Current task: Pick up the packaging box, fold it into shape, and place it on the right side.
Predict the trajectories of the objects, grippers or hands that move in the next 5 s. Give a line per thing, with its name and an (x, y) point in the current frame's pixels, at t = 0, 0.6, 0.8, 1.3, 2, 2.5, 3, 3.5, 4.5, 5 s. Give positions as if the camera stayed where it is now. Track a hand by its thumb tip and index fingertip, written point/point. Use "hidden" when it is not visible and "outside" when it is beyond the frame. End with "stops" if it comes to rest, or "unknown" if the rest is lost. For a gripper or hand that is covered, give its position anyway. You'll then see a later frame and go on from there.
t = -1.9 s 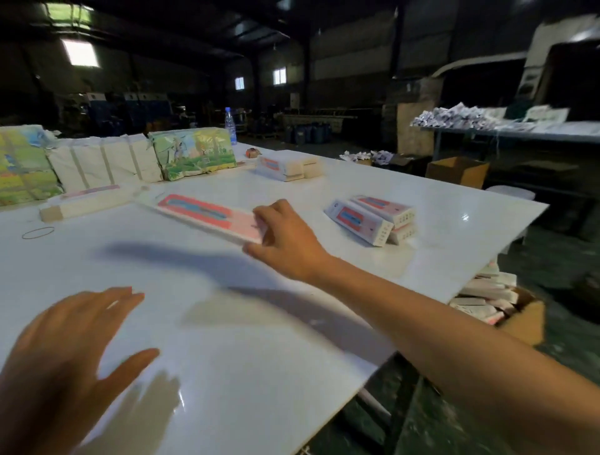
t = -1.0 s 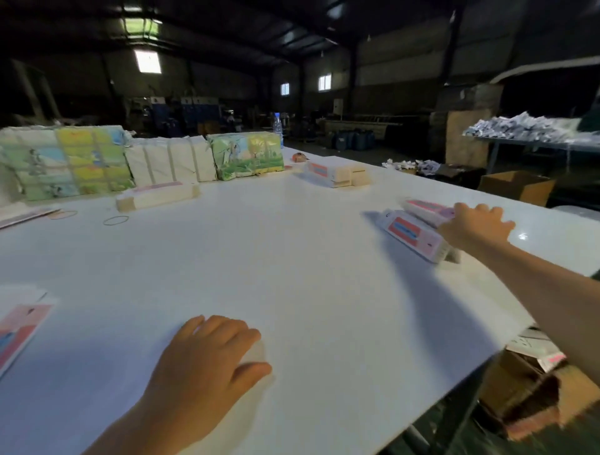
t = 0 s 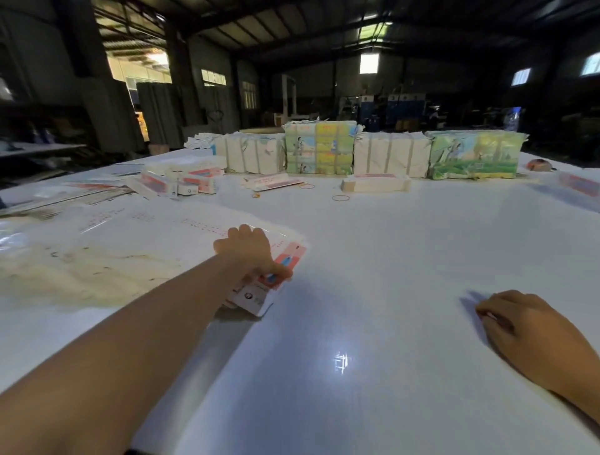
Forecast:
pink and white toothbrush box: (272, 272) (331, 262) (402, 305) (445, 313) (436, 312) (423, 279) (435, 289) (426, 300) (441, 301) (444, 301)
left hand: (295, 274)/(255, 243) (346, 253)/(348, 231) (433, 294)/(445, 283) (478, 357)/(452, 277) (477, 350)/(447, 294) (452, 301)/(420, 265) (464, 310)/(441, 284) (450, 320)/(434, 290) (470, 315)/(444, 286) (467, 319)/(445, 270)
right hand: (492, 327)/(485, 329) (488, 307)/(480, 297) (505, 284)/(493, 294) (493, 308)/(481, 304) (497, 318)/(486, 313) (539, 282)/(527, 299) (513, 291)/(505, 269) (495, 312)/(490, 269) (501, 296)/(494, 265) (527, 288)/(520, 278)

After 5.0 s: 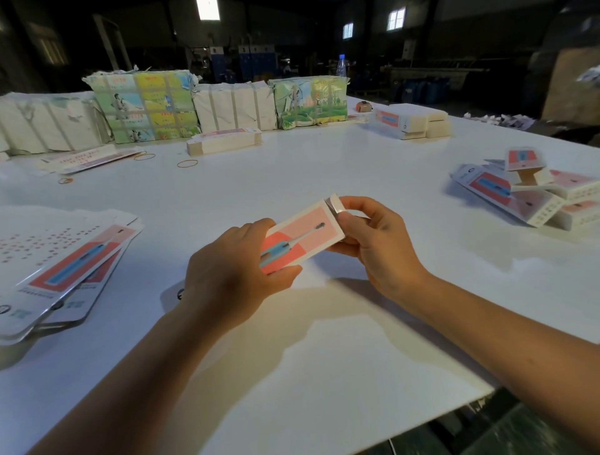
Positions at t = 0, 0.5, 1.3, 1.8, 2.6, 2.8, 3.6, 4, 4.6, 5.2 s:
pink and white toothbrush box: (276, 250) (273, 250) (262, 260) (481, 78) (523, 158) stops
pink and white toothbrush box: (67, 265) (67, 265) (67, 265) (67, 265) (67, 265) (67, 265) (54, 265) (187, 238) (276, 259) (281, 255)
left hand: (297, 260)/(274, 218) (293, 260)/(267, 222) (283, 279)/(258, 248) (287, 280)/(288, 258) (302, 277)/(298, 269) (304, 273)/(296, 258) (95, 274)/(22, 238) (223, 237)/(204, 202) (300, 280)/(272, 220) (294, 269)/(274, 235)
right hand: (339, 216)/(330, 208) (338, 224)/(322, 210) (305, 269)/(300, 200) (499, 111)/(509, 93) (356, 194)/(347, 196) (328, 239)/(328, 242) (333, 252)/(326, 255) (330, 208)/(325, 204) (319, 239)/(306, 235) (326, 248)/(317, 247)

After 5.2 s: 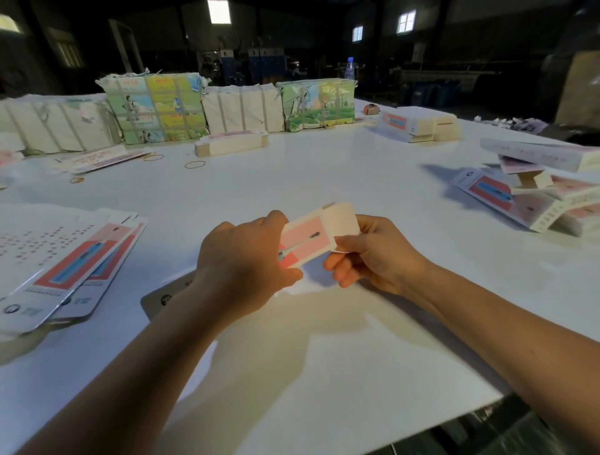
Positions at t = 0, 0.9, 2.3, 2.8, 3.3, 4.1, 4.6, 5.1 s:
pink and white toothbrush box: (286, 248) (260, 242) (279, 251) (275, 250) (286, 250) (269, 268) (592, 40) (429, 167)
left hand: (299, 264)/(280, 230) (300, 264)/(279, 232) (310, 261)/(278, 225) (312, 265)/(281, 219) (299, 264)/(276, 237) (300, 284)/(285, 233) unknown
right hand: (332, 245)/(322, 243) (320, 240)/(326, 190) (315, 230)/(304, 216) (330, 220)/(308, 220) (299, 255)/(301, 220) (293, 278)/(280, 231) (534, 99)/(538, 83) (490, 98)/(492, 80)

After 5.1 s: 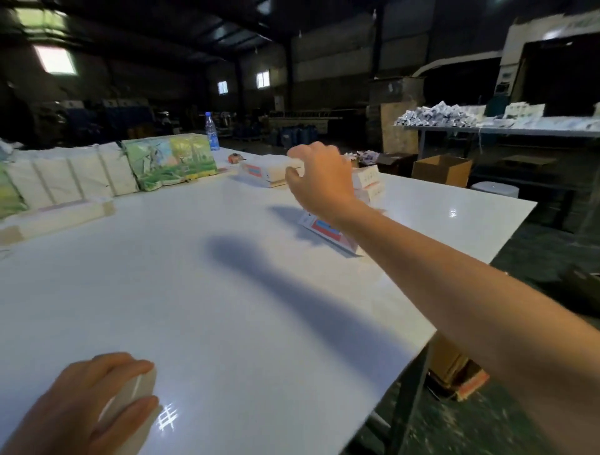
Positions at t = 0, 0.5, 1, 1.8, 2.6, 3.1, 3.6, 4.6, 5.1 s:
pink and white toothbrush box: outside outside outside (47, 399) (22, 392) outside (12, 407) (5, 407) (2, 407)
left hand: (151, 404)/(146, 357) (132, 372)/(134, 358) outside (85, 357)/(70, 345) (109, 378)/(69, 344) (107, 376)/(71, 343) (118, 380)/(81, 341) (117, 368)/(78, 331) (122, 367)/(80, 327)
right hand: (287, 165)/(288, 149) (186, 317)/(193, 324) (189, 317)/(181, 314) (171, 304)/(164, 310) (167, 299)/(172, 302) (124, 343)/(83, 337) (137, 349)/(88, 333) (119, 305)/(87, 343) (127, 312)/(72, 327)

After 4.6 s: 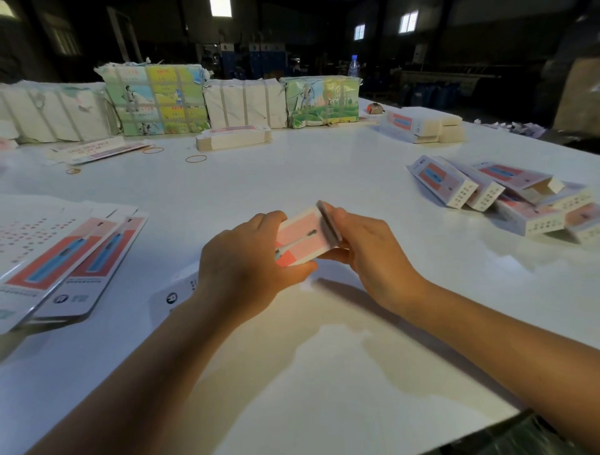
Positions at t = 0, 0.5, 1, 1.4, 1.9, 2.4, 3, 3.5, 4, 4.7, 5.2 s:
pink and white toothbrush box: (281, 248) (282, 247) (287, 246) (276, 244) (304, 206) (461, 201) stops
pink and white toothbrush box: (49, 260) (49, 260) (49, 260) (49, 260) (49, 260) (49, 260) (49, 260) (26, 263) (162, 221) (264, 239) (269, 253)
left hand: (312, 257)/(284, 220) (318, 258)/(289, 216) (309, 251)/(284, 218) (301, 250)/(279, 219) (293, 261)/(272, 214) (296, 273)/(290, 264) (298, 267)/(296, 258) (94, 256)/(10, 230) (213, 229)/(183, 190) (301, 272)/(271, 210) (293, 279)/(273, 225)
right hand: (330, 205)/(306, 228) (330, 214)/(311, 209) (306, 243)/(312, 195) (309, 251)/(308, 189) (336, 227)/(330, 188) (497, 224)/(498, 202) (320, 252)/(321, 255) (310, 248)/(309, 254) (314, 216)/(312, 208) (314, 216)/(297, 221) (311, 234)/(304, 230)

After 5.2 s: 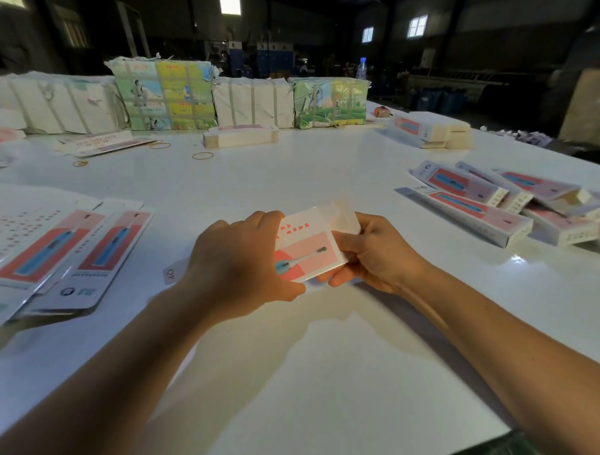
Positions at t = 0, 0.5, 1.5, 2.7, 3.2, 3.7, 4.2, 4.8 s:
pink and white toothbrush box: (284, 255) (265, 236) (279, 252) (285, 252) (288, 255) (286, 250) (276, 243) (320, 199)
left hand: (302, 281)/(283, 226) (285, 264)/(266, 224) (302, 273)/(282, 232) (309, 267)/(285, 232) (312, 275)/(290, 234) (310, 268)/(285, 229) (301, 254)/(276, 215) (300, 257)/(283, 220)
right hand: (321, 237)/(315, 232) (363, 207)/(358, 214) (321, 240)/(303, 228) (321, 232)/(303, 230) (327, 241)/(307, 232) (336, 236)/(316, 247) (303, 242)/(289, 215) (345, 224)/(340, 186)

